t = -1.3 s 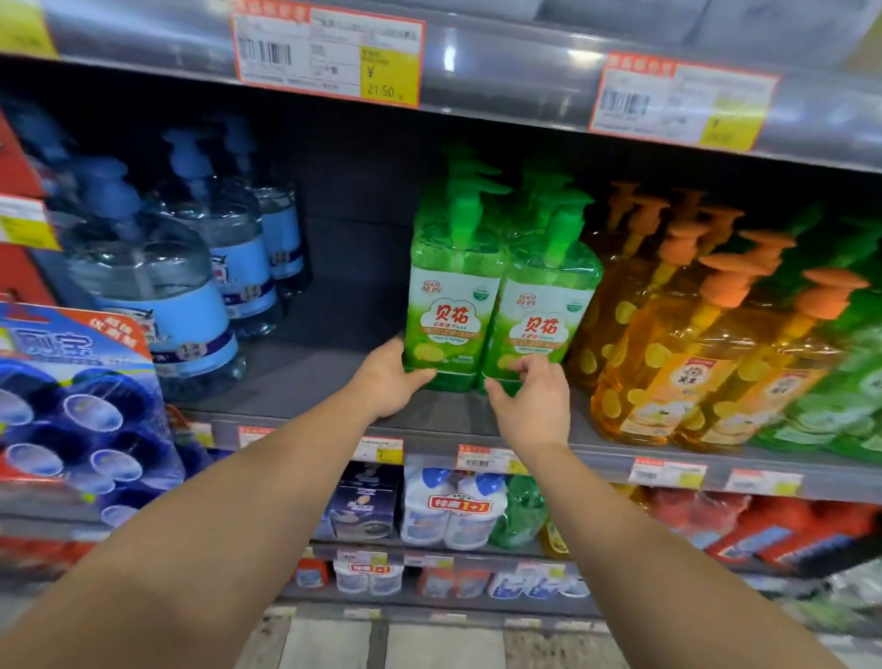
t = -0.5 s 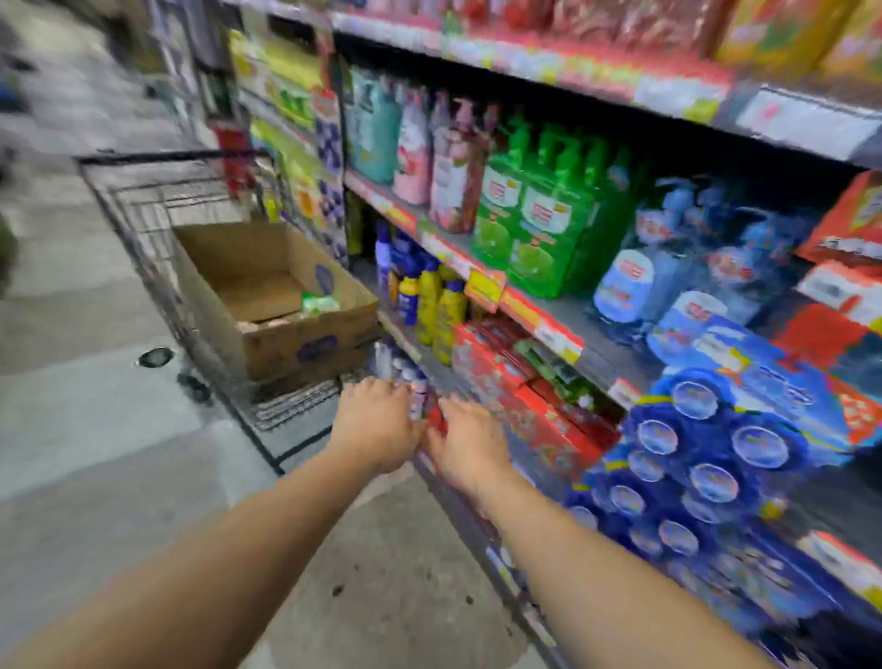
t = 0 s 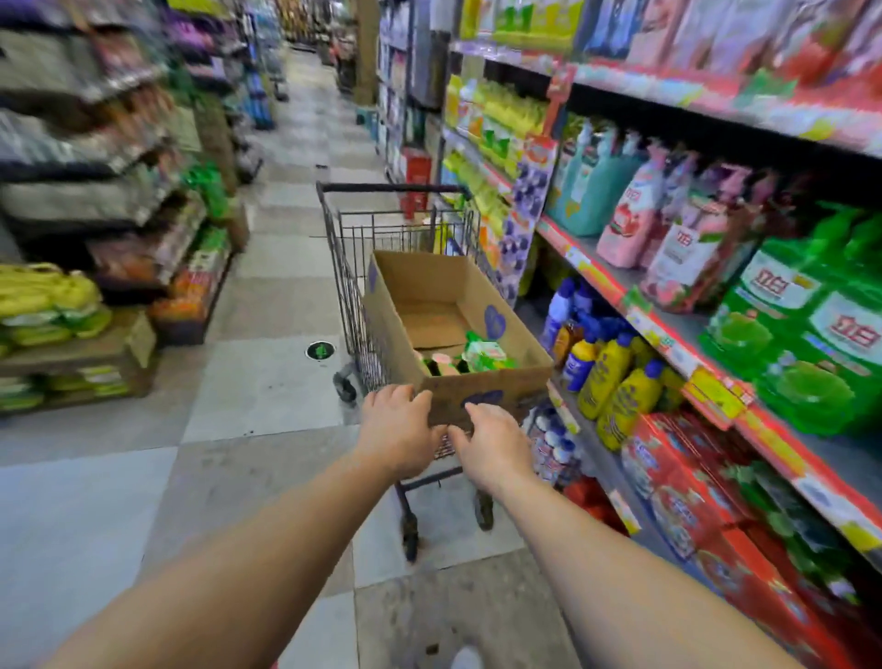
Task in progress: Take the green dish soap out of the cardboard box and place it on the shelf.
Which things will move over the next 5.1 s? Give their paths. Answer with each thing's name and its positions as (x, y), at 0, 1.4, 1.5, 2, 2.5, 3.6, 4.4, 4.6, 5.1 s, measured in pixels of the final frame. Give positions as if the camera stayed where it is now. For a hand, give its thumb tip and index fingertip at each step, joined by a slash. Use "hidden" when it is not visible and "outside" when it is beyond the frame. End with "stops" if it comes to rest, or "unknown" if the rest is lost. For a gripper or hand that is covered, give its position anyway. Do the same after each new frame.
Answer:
light green dish soap pump bottle: (487, 357) (487, 357) (488, 354) (488, 361) (472, 331) outside hidden hidden hidden
left hand: (447, 422)/(430, 396) (473, 337)/(462, 332) (473, 343)/(464, 335) (481, 348)/(465, 350) (463, 322)/(453, 315) outside unknown
right hand: (451, 424)/(467, 402) (489, 360)/(510, 357) (487, 366)/(512, 364) (479, 368)/(513, 373) (467, 347)/(497, 346) outside unknown

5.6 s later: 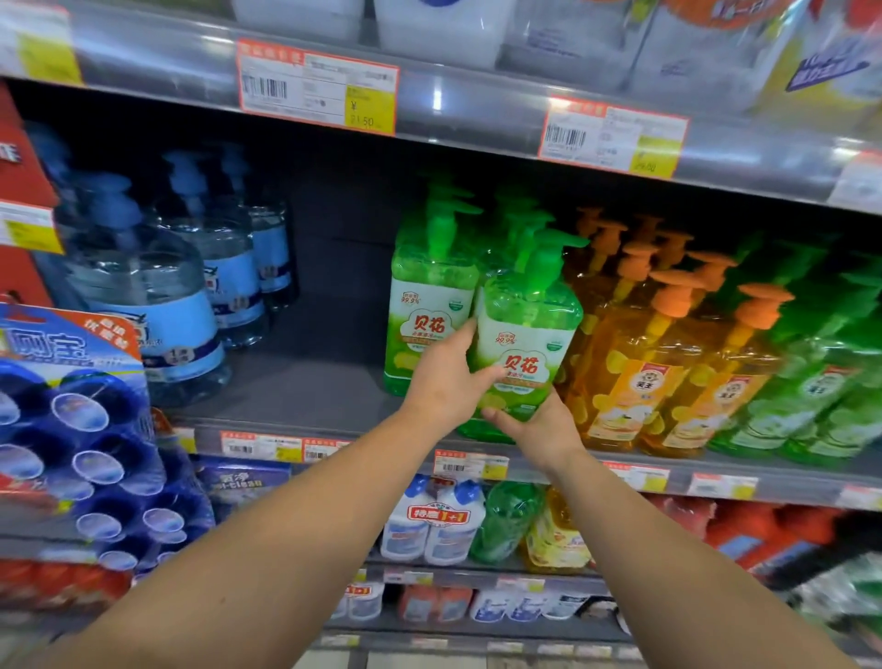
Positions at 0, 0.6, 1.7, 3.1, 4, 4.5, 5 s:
left hand: (504, 367)/(488, 317) (351, 419)/(328, 371) unknown
right hand: (481, 411)/(513, 386) (394, 448)/(450, 407) outside outside outside outside outside

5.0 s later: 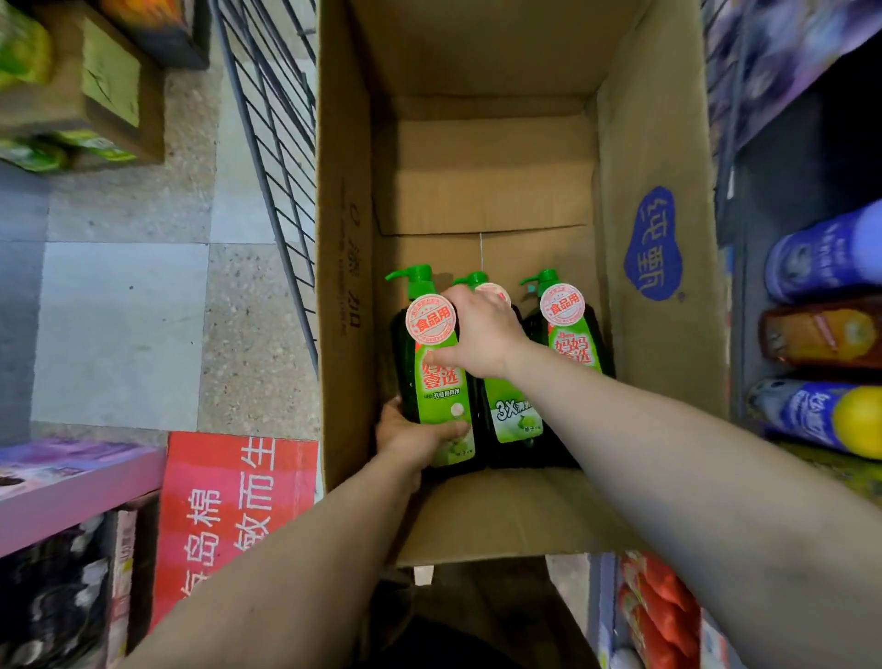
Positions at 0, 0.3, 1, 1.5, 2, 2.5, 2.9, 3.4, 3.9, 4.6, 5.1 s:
dark green dish soap pump bottle: (438, 386) (447, 394) outside hidden hidden hidden hidden hidden hidden hidden hidden
left hand: (468, 429)/(411, 400) (474, 421)/(416, 382) outside outside unknown
right hand: (422, 358)/(442, 302) (451, 363)/(478, 302) outside unknown

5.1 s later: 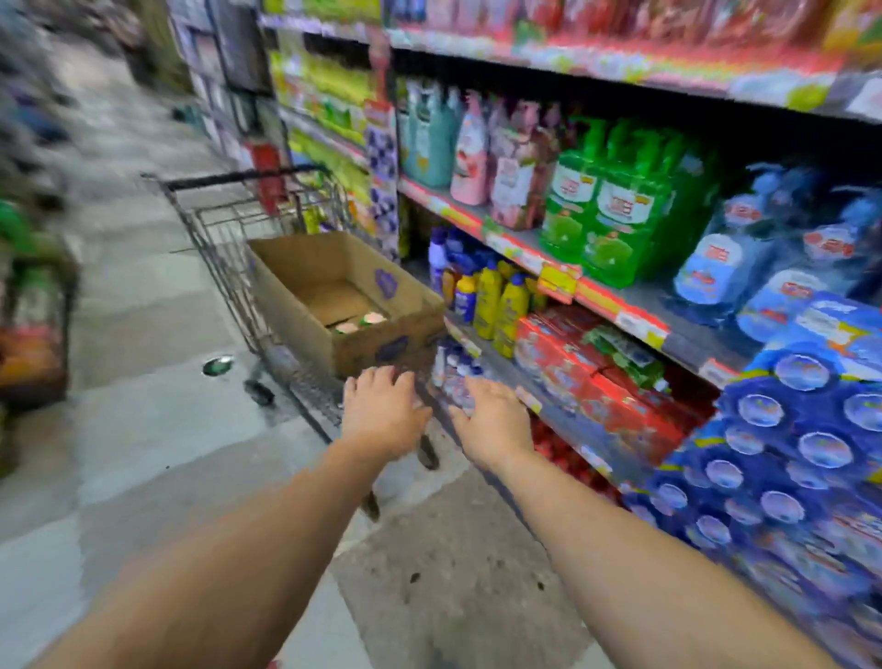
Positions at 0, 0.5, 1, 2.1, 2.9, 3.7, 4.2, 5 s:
dark green dish soap pump bottle: (350, 328) (350, 328) (350, 328) (362, 362) (358, 309) (567, 314) (881, 496) outside
left hand: (430, 403)/(412, 375) (304, 360)/(280, 343) (329, 284)/(306, 280) (359, 335)/(336, 352) (357, 289)/(343, 289) (565, 300)/(564, 250) outside outside
right hand: (450, 404)/(465, 378) (331, 354)/(346, 337) (366, 282)/(377, 276) (359, 351)/(382, 348) (344, 314)/(370, 315) (521, 353)/(586, 348) (774, 506)/(870, 537) outside

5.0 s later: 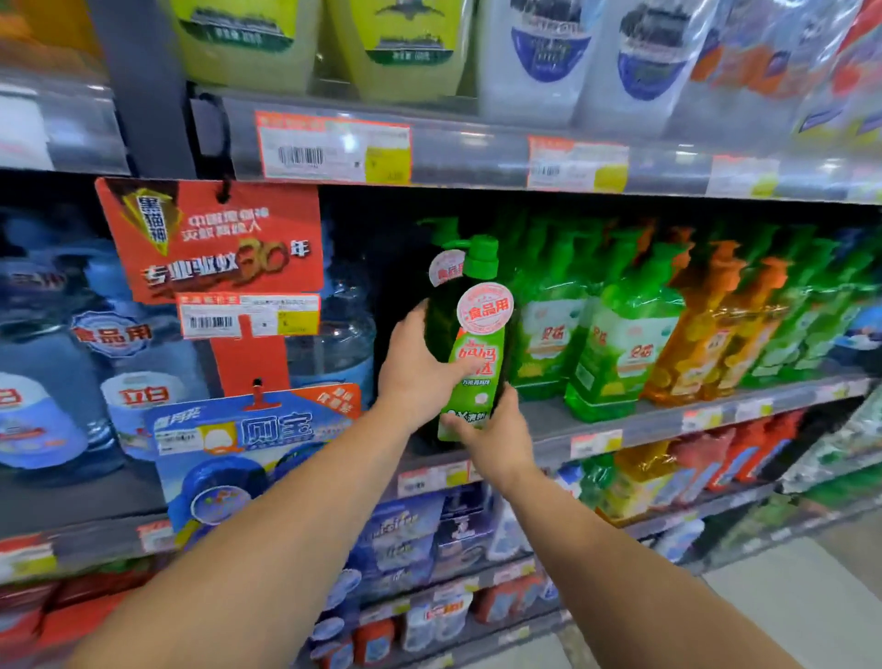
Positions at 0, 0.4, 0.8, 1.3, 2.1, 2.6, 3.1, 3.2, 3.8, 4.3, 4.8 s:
dark green dish soap pump bottle: (469, 361) (461, 346) (447, 333) (451, 325) hidden hidden hidden hidden hidden hidden hidden
left hand: (481, 362)/(433, 299) (468, 360)/(426, 304) (453, 347)/(420, 313) (445, 359)/(404, 337) unknown
right hand: (441, 416)/(482, 388) (455, 400)/(475, 367) (453, 385)/(465, 360) (466, 375)/(472, 355) unknown

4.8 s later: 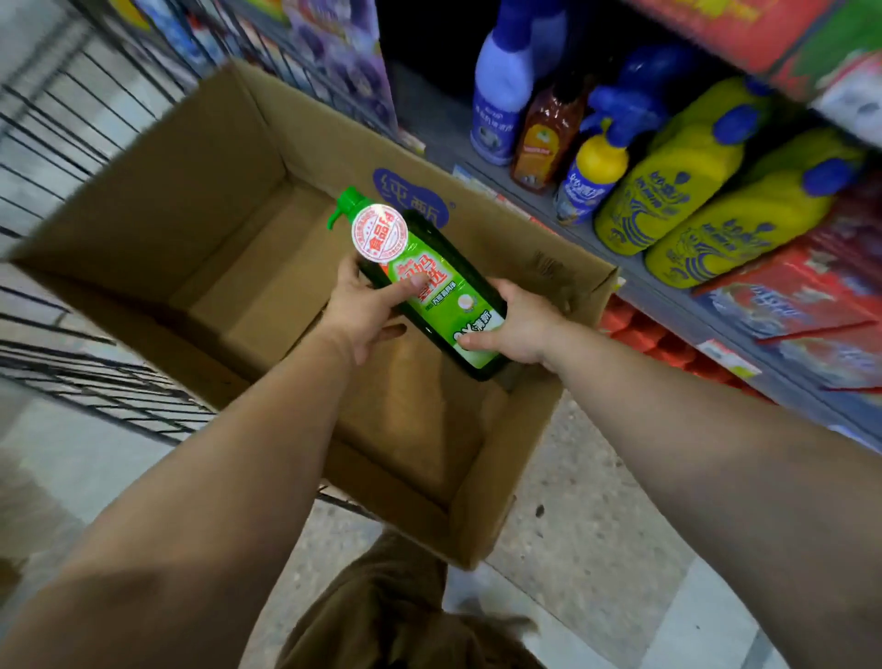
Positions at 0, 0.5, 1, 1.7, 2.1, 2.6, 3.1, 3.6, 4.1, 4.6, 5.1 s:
dark green dish soap pump bottle: (436, 291) outside hidden hidden hidden outside outside outside outside hidden hidden
left hand: (426, 278)/(385, 257) outside unknown
right hand: (454, 343)/(480, 281) outside outside outside outside outside outside outside outside unknown

